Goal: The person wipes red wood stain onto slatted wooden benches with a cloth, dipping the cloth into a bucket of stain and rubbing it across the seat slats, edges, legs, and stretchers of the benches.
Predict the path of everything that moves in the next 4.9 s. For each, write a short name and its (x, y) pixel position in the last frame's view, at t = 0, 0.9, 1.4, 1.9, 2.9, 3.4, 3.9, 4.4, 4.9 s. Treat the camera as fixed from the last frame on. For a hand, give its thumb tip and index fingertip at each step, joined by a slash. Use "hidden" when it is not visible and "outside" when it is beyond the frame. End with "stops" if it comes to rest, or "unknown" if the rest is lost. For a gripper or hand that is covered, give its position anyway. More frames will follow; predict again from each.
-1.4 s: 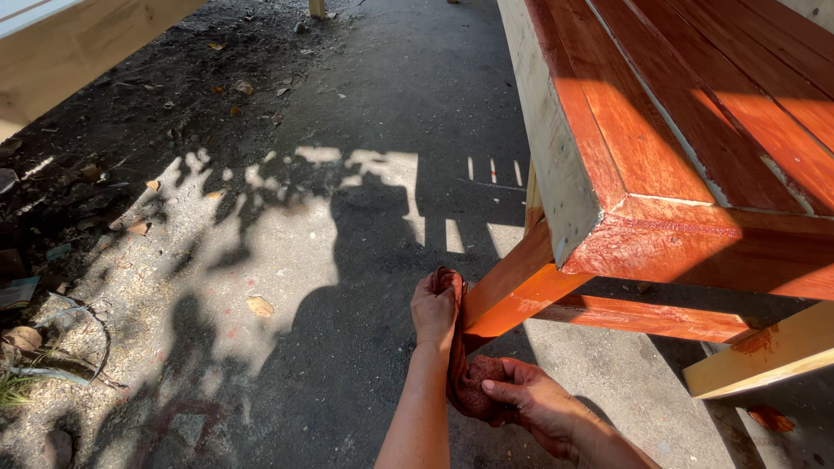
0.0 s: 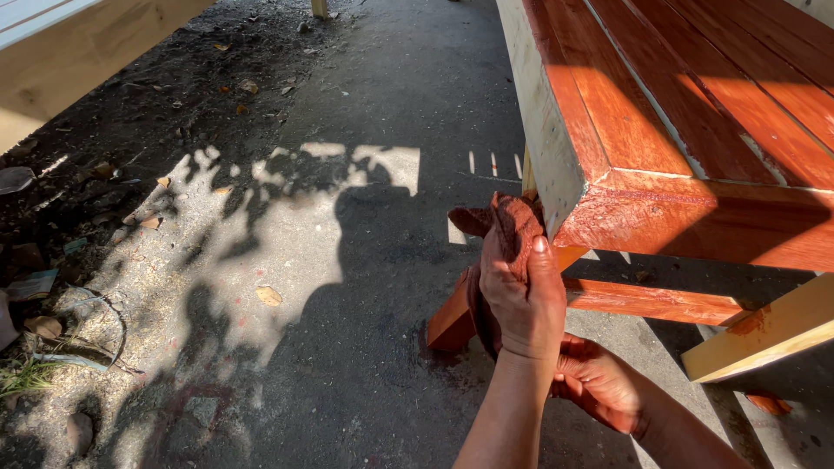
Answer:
red-stained cloth: (502, 267) (506, 381) (556, 354) (629, 334) (759, 365) (712, 415) (734, 385) (728, 324) (717, 321)
left hand: (535, 240)/(525, 223) (434, 333)/(429, 345) (473, 287)/(446, 302) (587, 265)/(553, 254) (709, 322)/(733, 340) (760, 360)/(762, 372) (779, 345)/(755, 327) (682, 309)/(656, 300) (683, 304)/(645, 291)
right hand: (549, 354)/(528, 346) (545, 395)/(535, 388) (605, 371)/(582, 356) (696, 344)/(678, 337) outside/(825, 338) (722, 392)/(674, 387) (741, 378)/(729, 362) (804, 299)/(826, 306) (809, 303)/(814, 311)

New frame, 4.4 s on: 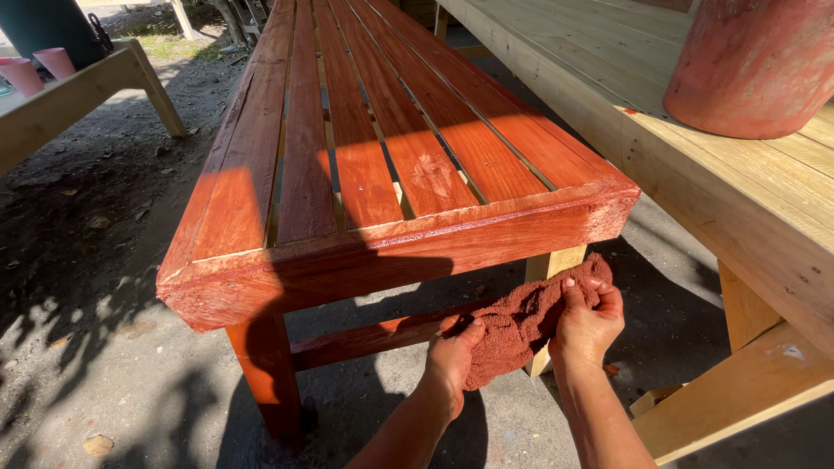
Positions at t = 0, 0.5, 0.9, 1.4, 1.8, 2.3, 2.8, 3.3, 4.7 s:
red-stained cloth: (524, 320) (518, 321) (514, 318) (502, 318) (505, 340) (518, 365) (519, 335) (516, 374) (540, 415)
left hand: (480, 321)/(471, 317) (477, 317)/(464, 311) (491, 311)/(469, 306) (476, 321)/(471, 317) (479, 332)/(477, 330) (493, 368)/(489, 365) (490, 335)/(471, 327) (495, 366)/(489, 365) (536, 409)/(527, 400)
right hand: (570, 279)/(585, 279) (577, 281)/(585, 286) (565, 261)/(595, 245) (543, 290)/(576, 258) (538, 318)/(559, 288) (571, 327)/(577, 325) (570, 293)/(583, 298) (563, 341)/(575, 353) (553, 387)/(563, 403)

